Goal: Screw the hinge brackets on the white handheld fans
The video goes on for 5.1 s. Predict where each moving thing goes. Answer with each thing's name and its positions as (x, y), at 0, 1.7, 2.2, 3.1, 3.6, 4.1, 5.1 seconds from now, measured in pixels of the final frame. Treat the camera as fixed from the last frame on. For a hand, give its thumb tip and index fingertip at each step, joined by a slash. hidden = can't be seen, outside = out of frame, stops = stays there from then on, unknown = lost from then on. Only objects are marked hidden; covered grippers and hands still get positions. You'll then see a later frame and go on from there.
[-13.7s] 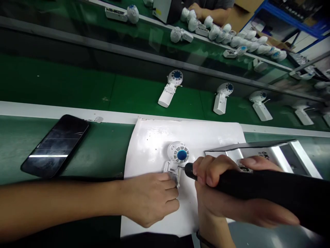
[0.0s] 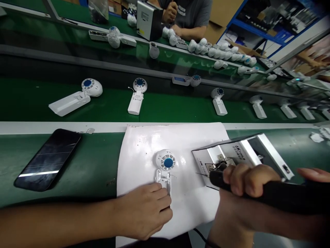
black electric screwdriver: (273, 193) hidden (258, 202) (270, 189) (290, 200) (247, 181) (324, 202)
white handheld fan: (164, 172) outside stops
white handheld fan: (138, 96) (90, 89) (171, 168) (168, 168) (169, 168) (171, 167) (165, 108)
white handheld fan: (219, 101) (219, 101) (219, 101) (219, 101) (219, 101) (219, 101) (125, 87)
left hand: (165, 220)/(161, 216) (94, 106)/(91, 110) (170, 208)/(169, 207) (169, 214)/(168, 209) (169, 211)/(166, 210) (171, 212)/(168, 207) (134, 110)/(128, 99)

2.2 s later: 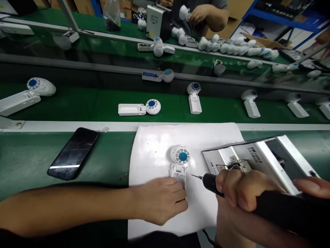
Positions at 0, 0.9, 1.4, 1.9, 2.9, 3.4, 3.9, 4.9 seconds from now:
black electric screwdriver: (273, 205) (286, 190) (313, 206) (260, 182) outside (307, 196) (262, 182) (316, 198)
white handheld fan: (179, 167) (177, 168) (177, 167) (179, 167) (174, 109) stops
white handheld fan: (194, 98) (194, 98) (194, 98) (194, 98) (136, 91) (141, 102) (181, 166) (179, 166)
left hand: (179, 207)/(178, 206) (178, 212)/(177, 208) (178, 210)/(174, 208) (179, 211)/(177, 206) (144, 111)/(138, 100) (147, 126)/(145, 128) (185, 212)/(176, 201) (181, 211)/(173, 205)
right hand: outside/(285, 192) (266, 223)/(232, 160) outside (265, 204)/(231, 163) outside unknown

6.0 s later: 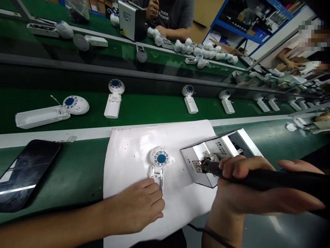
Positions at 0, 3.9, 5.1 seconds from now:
black electric screwdriver: hidden (268, 185) (216, 165)
white handheld fan: (190, 99) (156, 169) (157, 168)
left hand: (162, 212)/(154, 211) (162, 211)/(156, 209) (165, 212)/(158, 201)

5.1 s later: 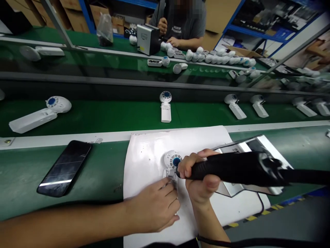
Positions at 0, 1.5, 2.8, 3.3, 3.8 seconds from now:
black electric screwdriver: (232, 169) hidden (298, 195) (246, 185) (241, 172)
white handheld fan: (171, 171) (95, 108) stops
white handheld fan: (166, 106) (172, 173) (173, 176) (172, 174) (175, 175)
left hand: (180, 218)/(172, 205) (177, 216)/(175, 212) (174, 221)/(172, 219) (173, 226)/(174, 217) (183, 219)/(174, 207)

